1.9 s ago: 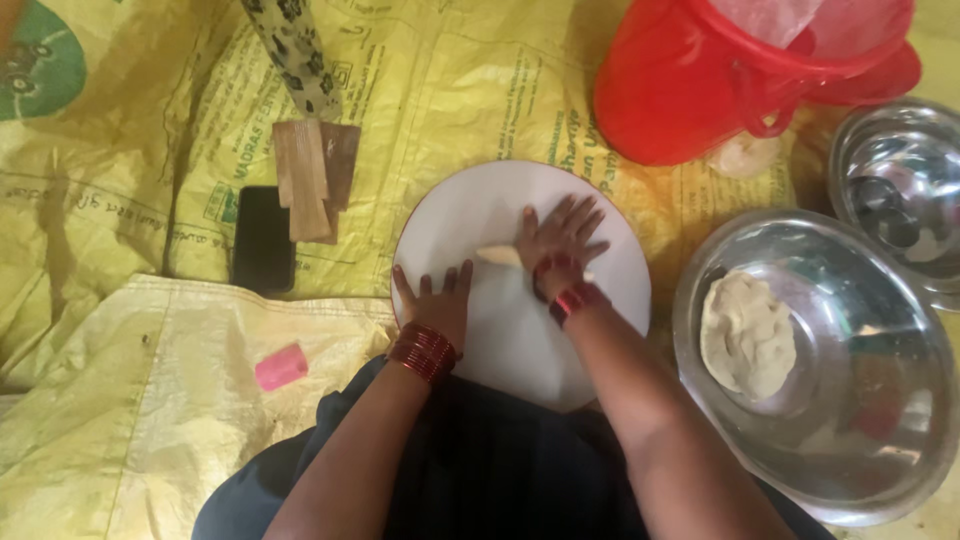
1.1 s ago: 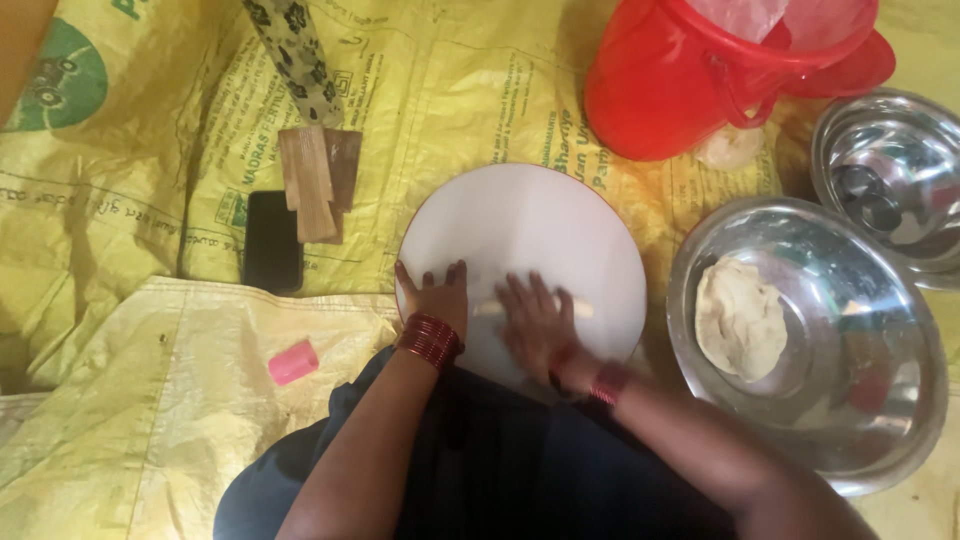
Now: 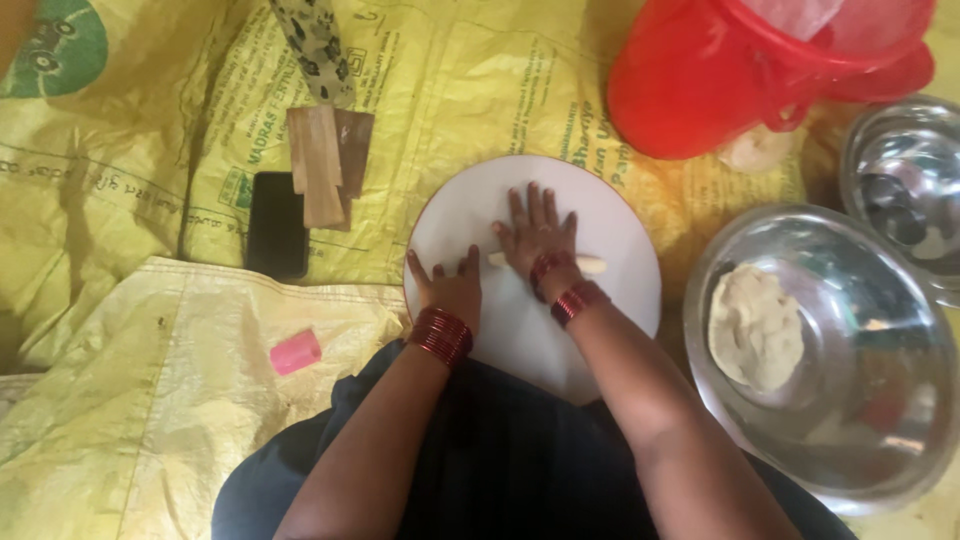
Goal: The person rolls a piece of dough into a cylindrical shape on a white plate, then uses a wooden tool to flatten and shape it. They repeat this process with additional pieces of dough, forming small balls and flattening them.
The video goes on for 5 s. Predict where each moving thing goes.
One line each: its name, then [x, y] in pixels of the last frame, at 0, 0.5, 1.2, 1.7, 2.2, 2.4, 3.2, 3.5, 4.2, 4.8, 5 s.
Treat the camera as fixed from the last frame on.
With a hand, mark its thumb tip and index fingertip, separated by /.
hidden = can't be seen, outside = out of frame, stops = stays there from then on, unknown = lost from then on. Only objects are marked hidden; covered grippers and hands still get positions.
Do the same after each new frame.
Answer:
small roll of dough: [546, 262] [557, 327] [549, 313] [555, 314] [552, 316] stops
black smartphone: [278, 224] [278, 224] [286, 214] [270, 235] [208, 276] [166, 272] [172, 272] [188, 270] [134, 251] [143, 261] [133, 265]
left hand: [466, 300]/[471, 246] [342, 275]/[303, 230] [322, 258]/[233, 208] [301, 278]/[240, 257] [215, 295]/[174, 306] [136, 284]/[157, 302] [171, 291]/[94, 291] [220, 311]/[136, 262] [100, 294]/[101, 294] [117, 296]/[118, 293] [106, 298]/[89, 293]
right hand: [499, 225]/[514, 190] [499, 346]/[514, 288] [498, 344]/[532, 262] [501, 346]/[523, 270] [497, 341]/[503, 283] [494, 338]/[512, 267] [496, 337]/[529, 250] [496, 338]/[528, 253] [488, 338]/[529, 253] [495, 339]/[513, 281] [486, 339]/[529, 255]

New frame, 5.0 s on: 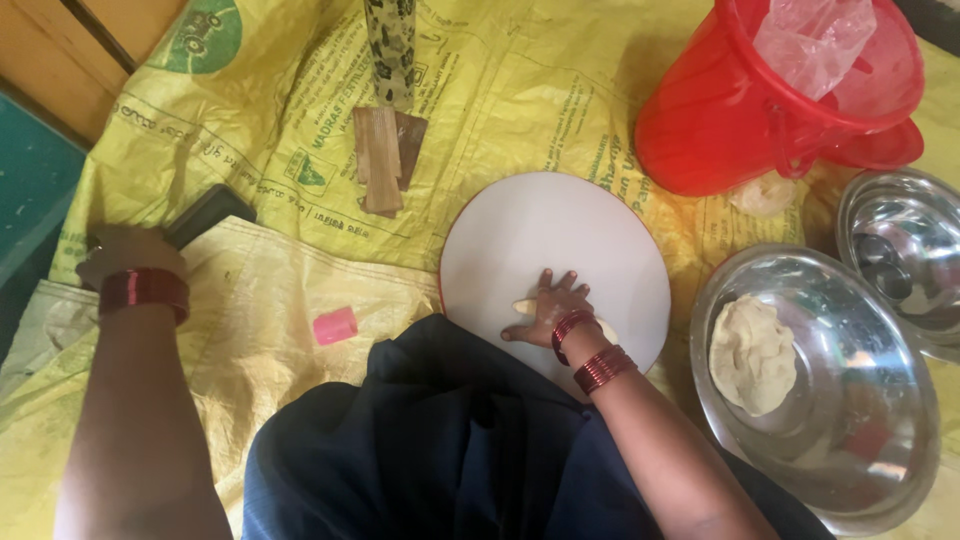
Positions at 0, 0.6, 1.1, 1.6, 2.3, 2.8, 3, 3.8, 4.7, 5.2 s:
black smartphone: [201, 224] [181, 231] stops
light grooved wooden board: [378, 158] [378, 158] [389, 152] [393, 194] [475, 168] [483, 179] [423, 131] [508, 174] [460, 235] [483, 237]
dark brown wooden board: [408, 154] [408, 154] [416, 153] [381, 181] [488, 174] [497, 212] [513, 199] [521, 205] [411, 195] [419, 211]
left hand: [167, 251]/[151, 246] [366, 196]/[329, 181] [410, 200]/[363, 177] [378, 187]/[374, 195] [454, 223]/[462, 224] [455, 226]/[452, 204] [411, 203]/[399, 176] [454, 231]/[458, 186] [371, 191]/[428, 186] [371, 181]/[434, 169]
right hand: [503, 340]/[551, 270] [503, 345]/[550, 275] [500, 344]/[550, 273] [500, 341]/[547, 268] [445, 213]/[480, 187] [472, 232]/[458, 219] [503, 239]/[484, 217] [530, 219]/[509, 209] [464, 253]/[457, 241] [498, 261]/[538, 177]

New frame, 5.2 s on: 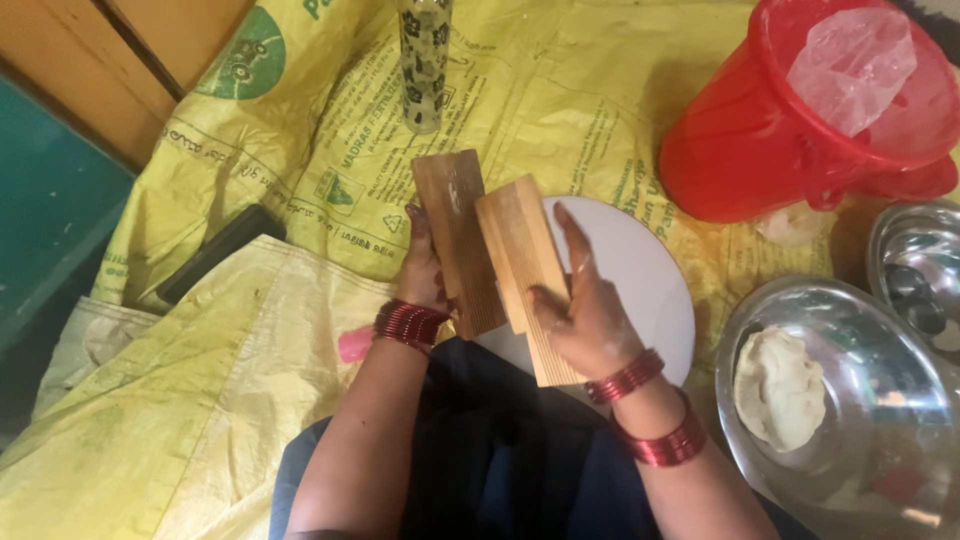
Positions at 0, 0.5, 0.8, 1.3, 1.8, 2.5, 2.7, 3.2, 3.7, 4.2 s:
light grooved wooden board: [530, 279] [505, 249] [479, 275] [474, 267] [496, 231] [488, 257] [488, 257] [497, 245] [581, 191] [569, 226]
dark brown wooden board: [458, 243] [466, 259] [439, 246] [431, 252] [456, 260] [440, 248] [437, 245] [429, 235] [418, 221] [420, 236]
left hand: [406, 209]/[465, 193] [426, 215]/[475, 206] [394, 207]/[448, 197] [391, 206]/[440, 201] [419, 209]/[471, 222] [403, 202]/[451, 203] [400, 203]/[442, 202] [394, 203]/[451, 210] [438, 257]/[419, 187] [430, 266]/[417, 199]
right hand: [535, 291]/[576, 207] [507, 271]/[539, 197] [491, 311]/[500, 238] [494, 303]/[486, 230] [514, 279]/[506, 203] [505, 288]/[522, 230] [504, 289]/[527, 234] [507, 279]/[536, 225] [577, 201]/[589, 190] [568, 241]/[564, 230]

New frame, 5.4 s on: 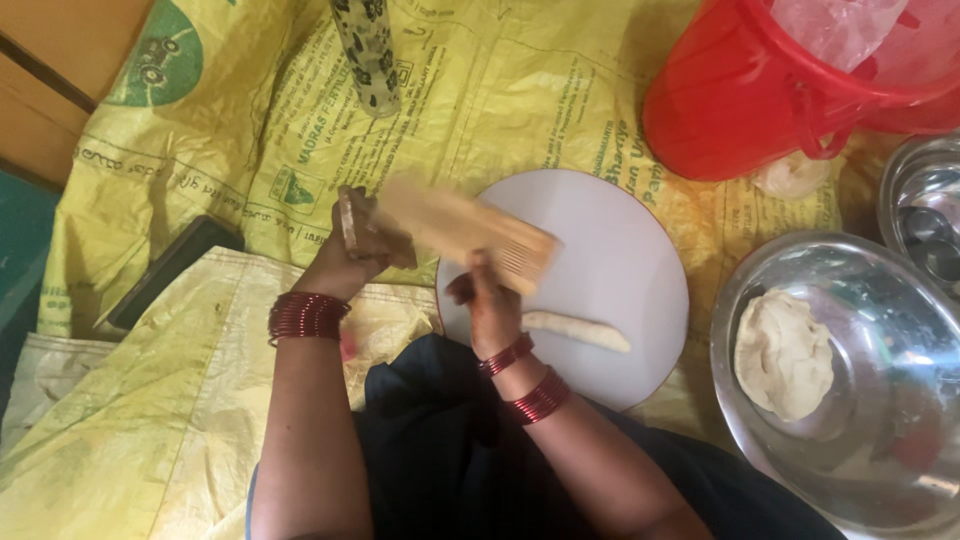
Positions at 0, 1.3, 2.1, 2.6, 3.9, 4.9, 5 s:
light grooved wooden board: [466, 233] [467, 257] [457, 255] [459, 259] [458, 264] [462, 238] [471, 233]
dark brown wooden board: [370, 229] [378, 233] [373, 227] [374, 227] [373, 228] [393, 219] [393, 221]
left hand: [387, 261]/[381, 204] [387, 260]/[363, 188] [387, 261]/[368, 193] [387, 257]/[372, 191] [384, 258]/[367, 189] [411, 239]/[400, 200] [405, 235]/[391, 206]
right hand: [475, 257]/[468, 263] [465, 279]/[463, 264] [463, 291]/[459, 271] [463, 291]/[461, 271] [459, 290]/[455, 268] [464, 274]/[460, 253] [474, 267]/[470, 243]

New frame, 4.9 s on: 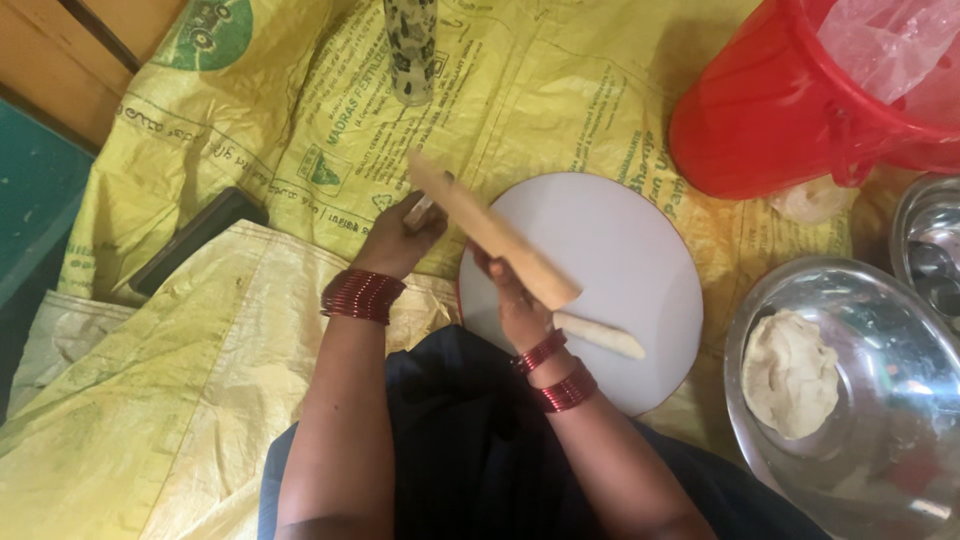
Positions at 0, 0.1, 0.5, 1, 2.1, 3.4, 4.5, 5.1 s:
light grooved wooden board: [495, 233] [506, 228] [486, 256] [508, 227] [563, 201] [536, 215] [510, 219] [509, 224]
dark brown wooden board: [425, 208] [424, 210] [420, 205] [425, 202] [431, 201] [425, 202] [418, 215] [414, 226]
left hand: [441, 230]/[432, 190] [436, 225]/[422, 196] [433, 219]/[418, 208] [436, 222]/[417, 202] [434, 225]/[420, 203] [433, 224]/[419, 201] [435, 225]/[420, 205] [433, 226]/[424, 218]
right hand: [495, 269]/[491, 248] [508, 263]/[503, 239] [483, 283]/[500, 238] [509, 259]/[526, 236] [567, 229]/[570, 216] [527, 249]/[530, 242] [509, 251]/[511, 241] [523, 250]/[524, 242]

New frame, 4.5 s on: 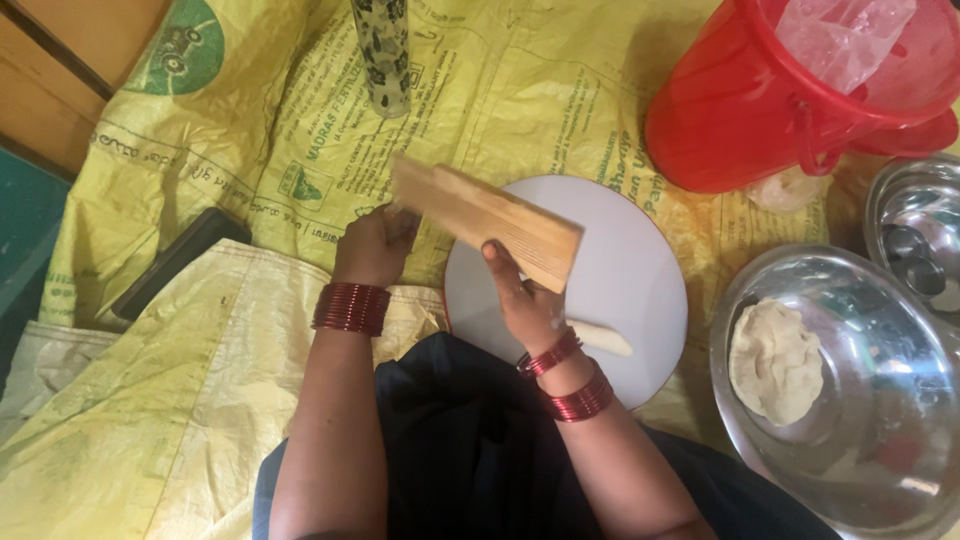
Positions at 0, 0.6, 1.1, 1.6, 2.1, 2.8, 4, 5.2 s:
light grooved wooden board: [487, 220] [487, 225] [505, 225] [505, 225] [506, 223] [456, 245] [464, 259] [483, 263]
dark brown wooden board: [399, 220] [395, 232] [408, 211] [401, 213] [409, 216] [398, 219] [400, 216] [419, 221]
left hand: [416, 229]/[401, 211] [415, 231]/[405, 224] [415, 230]/[399, 207] [413, 230]/[396, 208] [384, 189]/[396, 181] [363, 199]/[374, 182] [362, 207]/[372, 182] [397, 206]/[404, 191]
right hand: [488, 252]/[490, 242] [502, 250]/[503, 243] [501, 254]/[505, 246] [504, 250]/[511, 239] [507, 250]/[505, 243] [462, 280]/[462, 269] [467, 282]/[471, 268] [480, 281]/[487, 256]

